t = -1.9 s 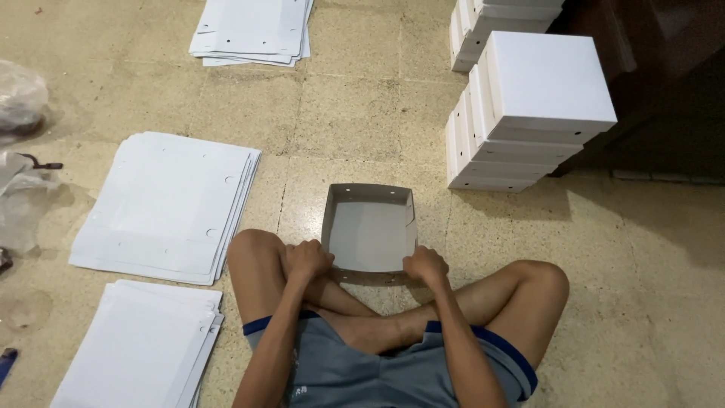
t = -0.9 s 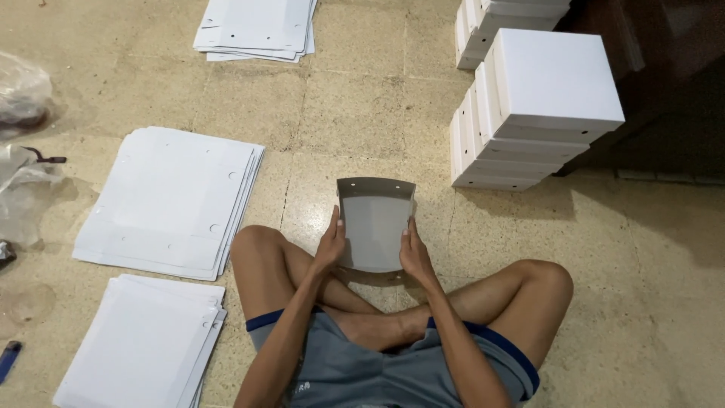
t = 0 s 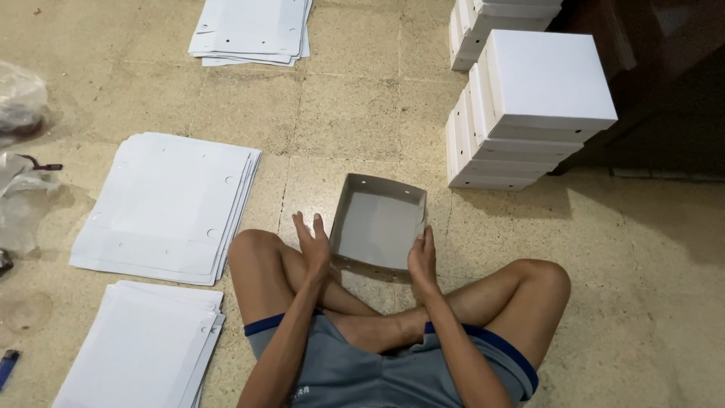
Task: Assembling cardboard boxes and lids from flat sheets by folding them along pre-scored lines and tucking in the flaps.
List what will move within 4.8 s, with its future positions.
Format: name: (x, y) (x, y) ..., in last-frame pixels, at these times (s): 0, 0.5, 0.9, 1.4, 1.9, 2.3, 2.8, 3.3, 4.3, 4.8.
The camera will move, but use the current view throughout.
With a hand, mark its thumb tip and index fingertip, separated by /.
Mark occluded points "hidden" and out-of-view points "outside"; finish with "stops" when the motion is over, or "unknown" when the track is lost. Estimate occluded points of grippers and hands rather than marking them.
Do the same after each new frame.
open grey cardboard box: (378, 227) (363, 206) (373, 206) (377, 203) (377, 203) (377, 203) (378, 202) (375, 200) (360, 209) (364, 211)
left hand: (317, 215)/(299, 212) (334, 218)/(310, 212) (359, 246)/(332, 206) (347, 233)/(338, 209) (349, 233)/(340, 209) (348, 232)/(340, 209) (349, 231)/(341, 208) (352, 225)/(333, 206) (313, 227)/(315, 226) (317, 228)/(319, 225)
right hand: (423, 236)/(430, 229) (405, 244)/(429, 230) (405, 241)/(416, 223) (409, 235)/(413, 221) (409, 234)/(412, 222) (410, 234)/(412, 222) (409, 234)/(412, 222) (405, 235)/(415, 220) (397, 244)/(402, 234) (404, 245)/(407, 236)

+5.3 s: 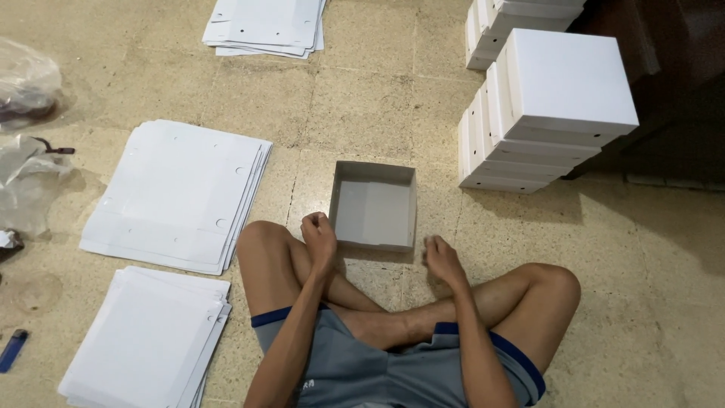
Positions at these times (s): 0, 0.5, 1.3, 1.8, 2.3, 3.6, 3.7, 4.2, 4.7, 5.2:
white and grey cardboard lid sheet: (145, 339) (145, 339) (145, 339) (145, 339) (145, 339) (145, 339) (145, 339) (145, 339) (154, 355) (153, 354)
left hand: (322, 216)/(321, 215) (329, 220)/(327, 219) (238, 270)/(229, 258) (156, 382)/(133, 369) (158, 391)/(139, 374) (134, 401)/outside (128, 402)/outside (126, 405)/outside (121, 404)/outside outside
right hand: (425, 241)/(424, 241) (430, 251)/(432, 249) (437, 257)/(438, 262) (380, 277)/(393, 277) (201, 328)/(209, 314) (214, 322)/(226, 306) (213, 321)/(226, 305) (205, 324)/(214, 308) (212, 326)/(216, 304) (213, 326)/(216, 304)

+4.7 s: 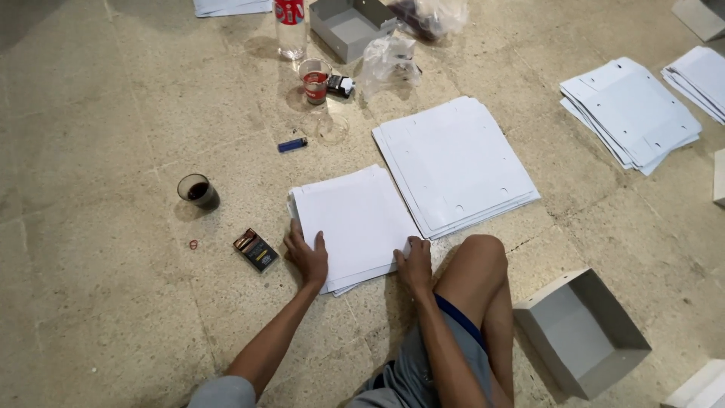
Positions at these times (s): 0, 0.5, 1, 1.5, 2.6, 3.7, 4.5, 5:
open grey cardboard box: (581, 332) (581, 332) (581, 332) (581, 332) (581, 332) (590, 318) (593, 268) (582, 251)
white and grey cardboard lid sheet: (355, 226) (357, 226) (354, 228) (360, 236) (453, 264) outside outside (635, 392)
left hand: (321, 231)/(295, 219) (315, 230)/(307, 222) (309, 233)/(313, 241) (308, 236)/(313, 240) (380, 244)/(385, 239) (561, 346)/(559, 338) (559, 279)/(564, 277) (546, 263)/(553, 261)
right hand: (397, 251)/(410, 240) (398, 251)/(411, 240) (398, 248)/(410, 242) (407, 251)/(409, 248) (493, 277)/(501, 274) outside outside (604, 375)/(633, 358)

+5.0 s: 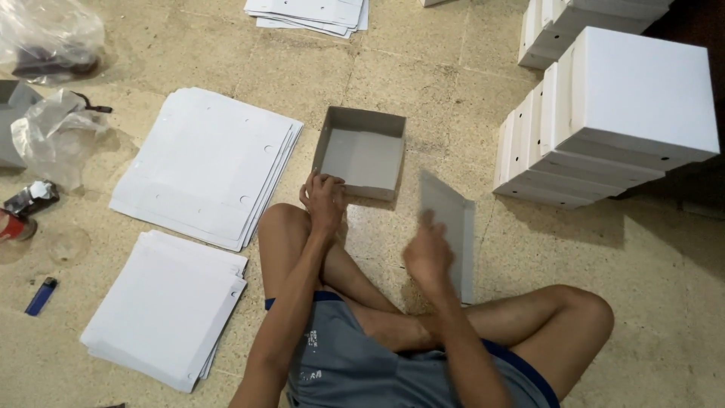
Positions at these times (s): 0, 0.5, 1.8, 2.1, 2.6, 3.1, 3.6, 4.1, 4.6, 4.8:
open grey cardboard box: (360, 153) (353, 149) (380, 129) stops
white and grey cardboard lid sheet: (449, 233) (436, 249) (437, 240) (439, 241) (440, 217) (466, 217) (431, 200) (422, 198) stops
left hand: (341, 190)/(343, 184) (336, 191)/(339, 181) (457, 208)/(460, 196) (456, 201)/(457, 194) (488, 208)/(491, 204) (468, 267)/(471, 250) (412, 242)/(414, 240) (448, 256)/(446, 249) (445, 246)/(446, 243) (440, 244)/(444, 241)
right hand: (417, 248)/(428, 212) (385, 247)/(396, 223) (496, 210)/(497, 205) (496, 208)/(491, 204) (506, 222)/(504, 223) (526, 246)/(521, 250) (467, 249)/(466, 249) (455, 248)/(455, 247) (454, 243)/(450, 246) (453, 242)/(448, 245)

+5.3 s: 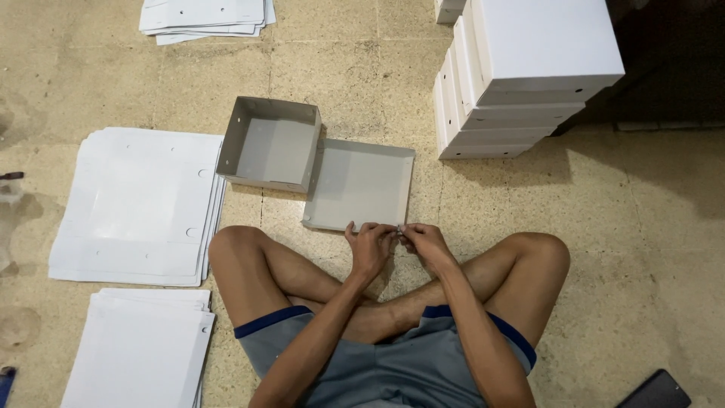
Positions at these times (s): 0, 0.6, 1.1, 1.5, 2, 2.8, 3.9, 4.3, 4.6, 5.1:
right hand: (401, 229)/(399, 231) (397, 229)/(396, 234) (398, 229)/(395, 233) (397, 230)/(393, 233) (393, 228)/(392, 231) (391, 225)/(392, 229) (391, 228)/(390, 230) (390, 229)/(389, 230) (387, 226)/(388, 229) (390, 227)/(386, 246)

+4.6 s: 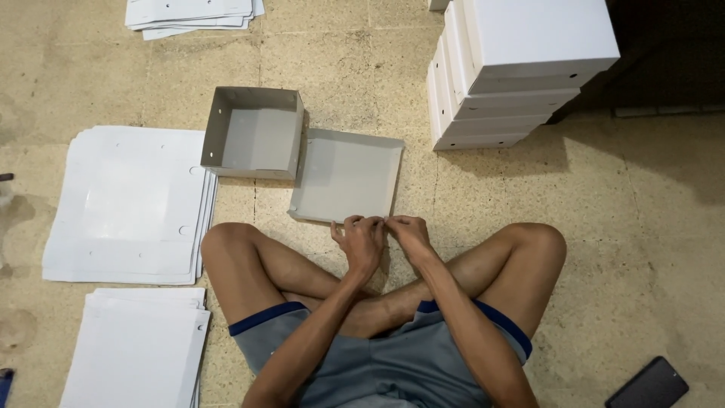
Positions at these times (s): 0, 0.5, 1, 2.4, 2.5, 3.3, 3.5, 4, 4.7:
white and grey cardboard lid sheet: (347, 178) (346, 181) (352, 191) (359, 192) (359, 193) (361, 206) (358, 209) stops
left hand: (380, 224)/(381, 222) (381, 230)/(383, 226) (387, 240)/(390, 239) (309, 222)/(304, 222) (310, 222)/(305, 223) (409, 152)/(414, 142) (403, 164)/(408, 158) (401, 156)/(400, 161) (394, 162)/(387, 161)
right hand: (383, 220)/(384, 223) (385, 220)/(381, 240) (393, 232)/(398, 244) (399, 234)/(406, 240) (399, 234)/(406, 238) (403, 182)/(411, 185) (407, 175)/(407, 177) stops

